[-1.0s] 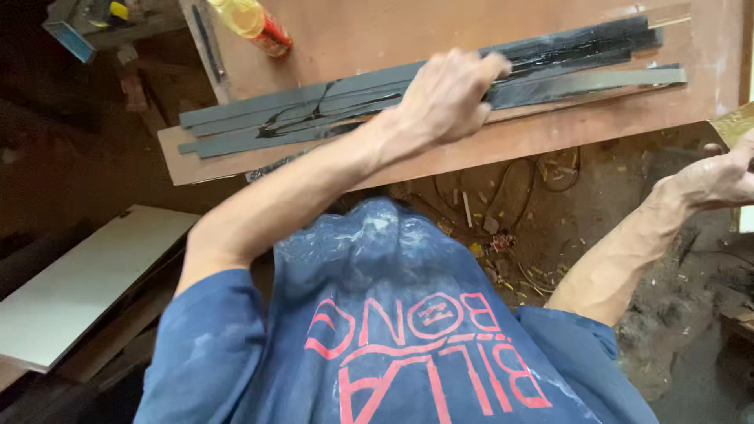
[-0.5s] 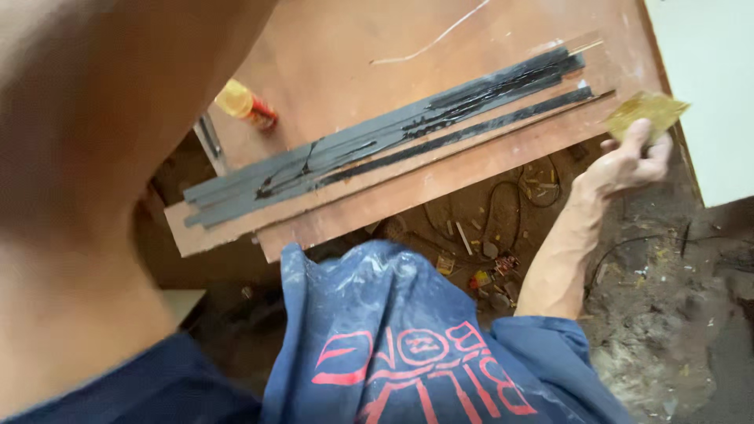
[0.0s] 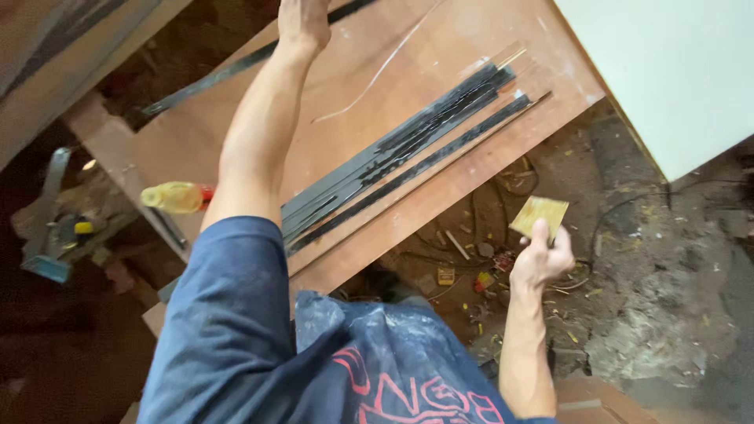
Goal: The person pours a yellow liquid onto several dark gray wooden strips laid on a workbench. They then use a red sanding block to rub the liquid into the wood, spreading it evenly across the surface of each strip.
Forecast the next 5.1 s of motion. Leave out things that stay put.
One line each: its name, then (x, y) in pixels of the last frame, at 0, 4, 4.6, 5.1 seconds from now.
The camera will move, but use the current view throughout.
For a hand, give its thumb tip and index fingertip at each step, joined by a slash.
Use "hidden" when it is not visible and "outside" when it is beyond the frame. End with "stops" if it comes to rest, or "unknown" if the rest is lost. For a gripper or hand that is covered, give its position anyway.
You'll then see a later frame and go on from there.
red and yellow sanding block: (540, 218) (457, 156) (421, 140) (367, 94)
dark gray wooden strip: (269, 52) hidden hidden (294, 61)
right hand: (543, 219)/(540, 214) (457, 159)/(462, 155) (421, 137)/(422, 115) (363, 78)/(348, 46)

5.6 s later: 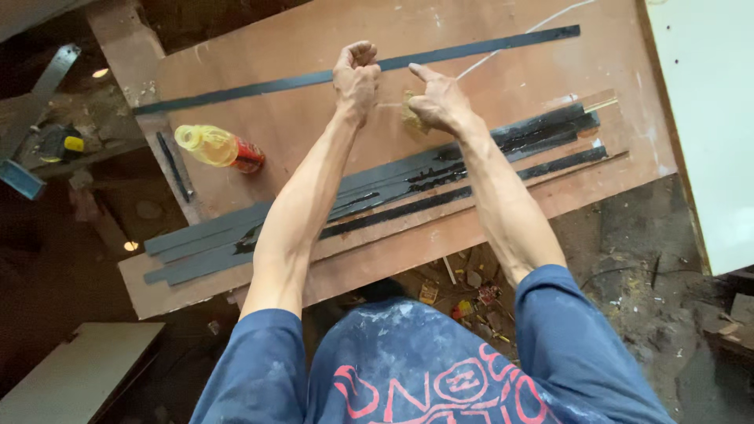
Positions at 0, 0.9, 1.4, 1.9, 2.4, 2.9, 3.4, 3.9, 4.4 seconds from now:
red and yellow sanding block: (415, 112) (431, 86) (431, 77) (428, 83) (424, 87) (420, 107) (429, 97) (427, 95) (450, 78)
dark gray wooden strip: (363, 69) (366, 69) (384, 71) (387, 72) (374, 65) (375, 74) (379, 69) (376, 77) (376, 77)
left hand: (377, 62)/(370, 39) (363, 77)/(364, 60) (374, 75)/(366, 63) (374, 70)/(365, 64) (375, 83)/(369, 80) (374, 97)/(370, 80) (382, 108)/(379, 91) (397, 111)/(395, 81) (387, 113)/(393, 84)
right hand: (415, 99)/(416, 65) (437, 80)/(436, 44) (435, 78)/(433, 42) (431, 81)/(431, 48) (432, 86)/(429, 56) (424, 90)/(424, 65) (438, 84)/(432, 58) (437, 86)/(428, 68) (460, 80)/(456, 55)

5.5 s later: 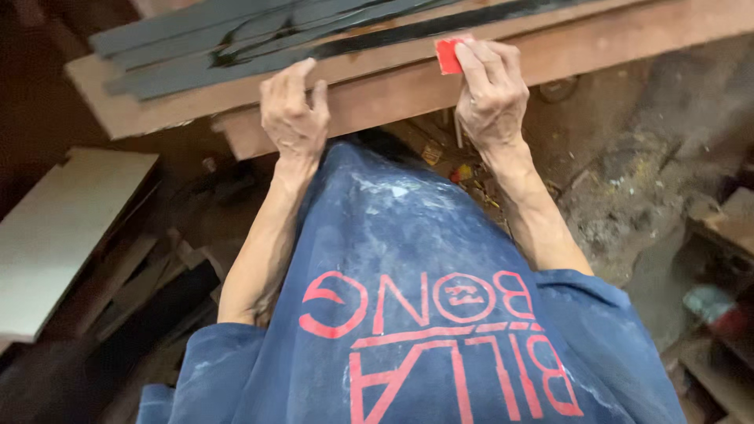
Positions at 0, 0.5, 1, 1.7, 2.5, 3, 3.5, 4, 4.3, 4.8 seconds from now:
red and yellow sanding block: (452, 54) (343, 60) (357, 57) (341, 58) (336, 74) (314, 91) (297, 98) (305, 99) (329, 78) (373, 38)
dark gray wooden strip: (424, 28) (424, 28) (424, 28) (424, 28) (424, 28) (402, 46) (379, 53) (361, 55) (368, 45) (359, 54)
left hand: (321, 79)/(311, 58) (163, 88)/(133, 72) (211, 104)/(190, 87) (241, 110)/(226, 99) (232, 98)/(227, 103) (218, 118)/(220, 126) (213, 110)/(207, 123) (201, 117)/(199, 111) (203, 132)/(199, 110) (207, 133)/(201, 106)
right hand: (473, 66)/(462, 43) (368, 75)/(354, 53) (365, 70)/(360, 62) (360, 64)/(348, 53) (361, 87)/(340, 68) (339, 101)/(317, 84) (319, 105)/(300, 92) (327, 98)/(315, 91) (398, 42)/(389, 18) (375, 58)/(373, 45)

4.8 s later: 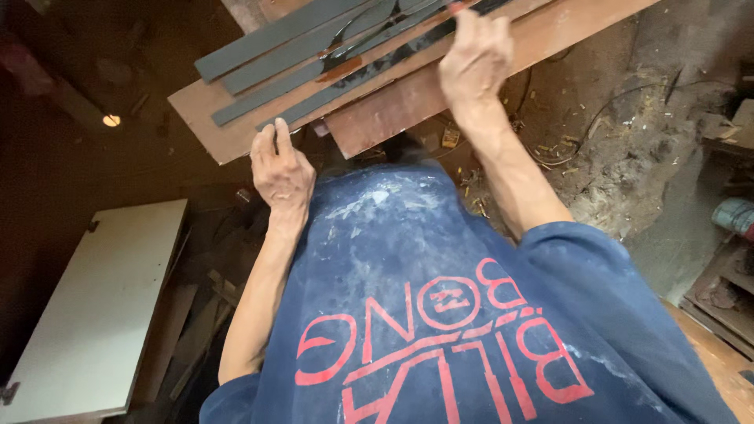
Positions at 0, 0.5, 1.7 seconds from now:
red and yellow sanding block: (457, 8) (391, 85) outside
dark gray wooden strip: (448, 28) (486, 29) outside
left hand: (286, 148)/(278, 121) (303, 148)/(300, 120) (412, 29)/(403, 12)
right hand: (464, 28)/(453, 16) (409, 82)/(394, 72) outside

